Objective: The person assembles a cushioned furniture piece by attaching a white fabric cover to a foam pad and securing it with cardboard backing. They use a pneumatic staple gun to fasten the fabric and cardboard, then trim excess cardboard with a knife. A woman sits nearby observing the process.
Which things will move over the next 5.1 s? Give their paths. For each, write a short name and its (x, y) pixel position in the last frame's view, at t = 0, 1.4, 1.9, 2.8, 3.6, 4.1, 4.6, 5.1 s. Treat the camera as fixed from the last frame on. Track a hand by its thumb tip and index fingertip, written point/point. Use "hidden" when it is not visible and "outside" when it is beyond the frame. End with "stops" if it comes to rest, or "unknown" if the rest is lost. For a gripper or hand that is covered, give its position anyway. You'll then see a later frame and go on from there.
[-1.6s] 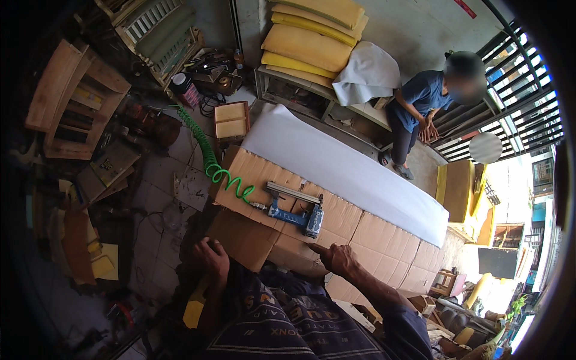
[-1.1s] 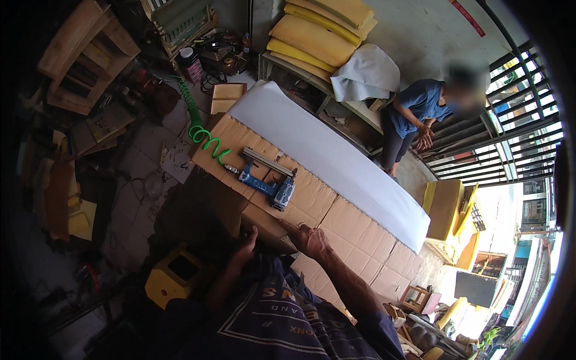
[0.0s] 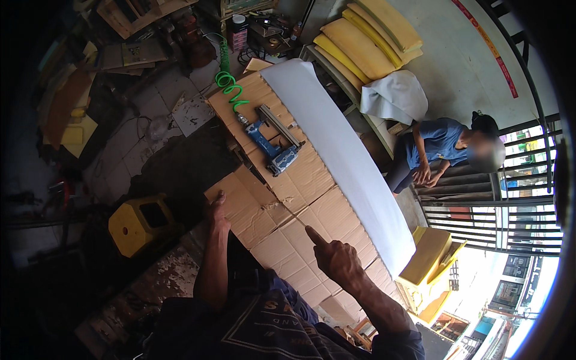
long knife with wooden handle: (295, 217) (313, 244) (311, 243) (326, 263) (333, 275) (341, 283) (346, 289) (343, 285)
long folded cardboard strip: (259, 223) (274, 243) (281, 248) (291, 263) (292, 264) (292, 270) (289, 274) (214, 280)
left hand: (223, 191)/(213, 189) (218, 204)/(209, 203) (230, 219)/(231, 214) (252, 234)/(248, 235) (248, 237)/(243, 242) (243, 246)/(243, 247) (235, 255)/(231, 257) (164, 288)/(161, 278)
right hand: (318, 245)/(308, 224) (335, 269)/(327, 250) (326, 266)/(320, 247) (345, 284)/(337, 267) (348, 293)/(341, 278) (357, 302)/(350, 287) (361, 308)/(356, 293) (355, 304)/(350, 288)

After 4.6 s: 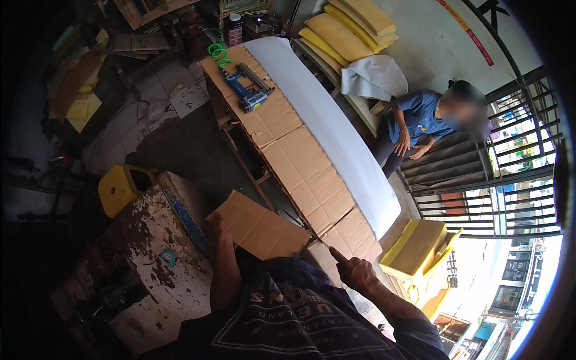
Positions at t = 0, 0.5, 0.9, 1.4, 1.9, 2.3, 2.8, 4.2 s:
long knife with wooden handle: (322, 242) (318, 240) (314, 238) (326, 246) (327, 247) (328, 256) (336, 266) (374, 293)
long folded cardboard strip: (263, 229) (175, 197) (130, 225) (154, 257) stops
short rectangular cardboard piece: (322, 261) (322, 261) (322, 261) (322, 261) (324, 270) (318, 275) (316, 272) (273, 269)
left hand: (211, 213)/(208, 218) (130, 215)/(132, 211) (124, 284)/(129, 298) (206, 255)/(189, 254) (298, 234)/(292, 236) (302, 233)/(296, 238) (296, 236)/(292, 240) (238, 247)/(236, 251)
right hand: (340, 267)/(333, 247) (335, 266)/(329, 247) (337, 263)/(331, 247) (330, 261)/(328, 244) (331, 260)/(328, 242) (340, 264)/(331, 249) (348, 275)/(338, 261) (385, 306)/(390, 286)

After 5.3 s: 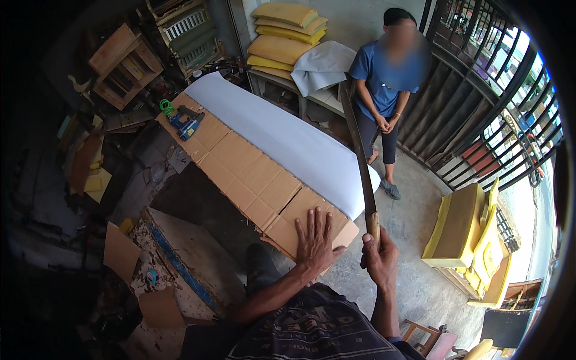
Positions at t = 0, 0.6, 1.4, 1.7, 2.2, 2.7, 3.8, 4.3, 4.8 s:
long knife with wooden handle: (360, 162) (367, 157) (265, 145) (251, 148) (152, 197) (127, 247) hidden hidden hidden
short rectangular cardboard piece: (162, 308) (162, 308) (162, 308) (162, 308) (157, 338) (107, 314) hidden hidden hidden
claw hammer with wooden handle: (198, 321) (198, 321) (198, 321) (198, 321) (198, 321) (108, 268) (353, 275) (344, 248) (335, 240)
left hand: (344, 247)/(328, 213) (334, 244)/(349, 225) (213, 228)/(210, 220) (179, 308)/(173, 315) (199, 330)/(197, 340) (124, 266)/(119, 268) (282, 242)/(300, 222) stops
right hand: (366, 233)/(368, 228) (365, 224)/(369, 217) (302, 196)/(313, 178) (296, 193)/(300, 175) (207, 217)/(198, 203) (157, 252)/(170, 266) (326, 257)/(336, 264) (322, 250)/(332, 255) (312, 246)/(321, 251)

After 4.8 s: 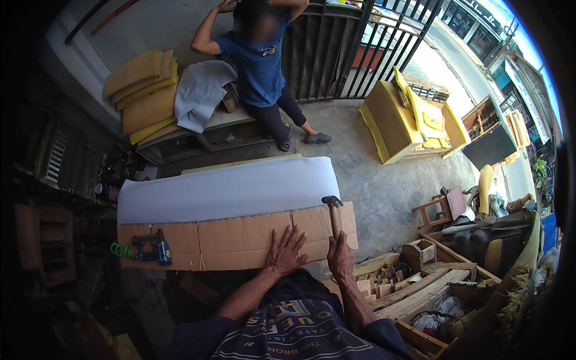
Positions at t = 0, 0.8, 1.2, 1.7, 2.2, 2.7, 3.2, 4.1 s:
claw hammer with wooden handle: (336, 220) (324, 218) (306, 226) (305, 222) (301, 222) (296, 217) (280, 218) (270, 223)
right hand: (331, 240)/(338, 236) (323, 240)/(330, 236) (312, 242)/(319, 236) (307, 239)/(314, 234) (302, 240)/(307, 233) (295, 237)/(301, 232) (287, 239)/(293, 233) (277, 237)/(284, 231)

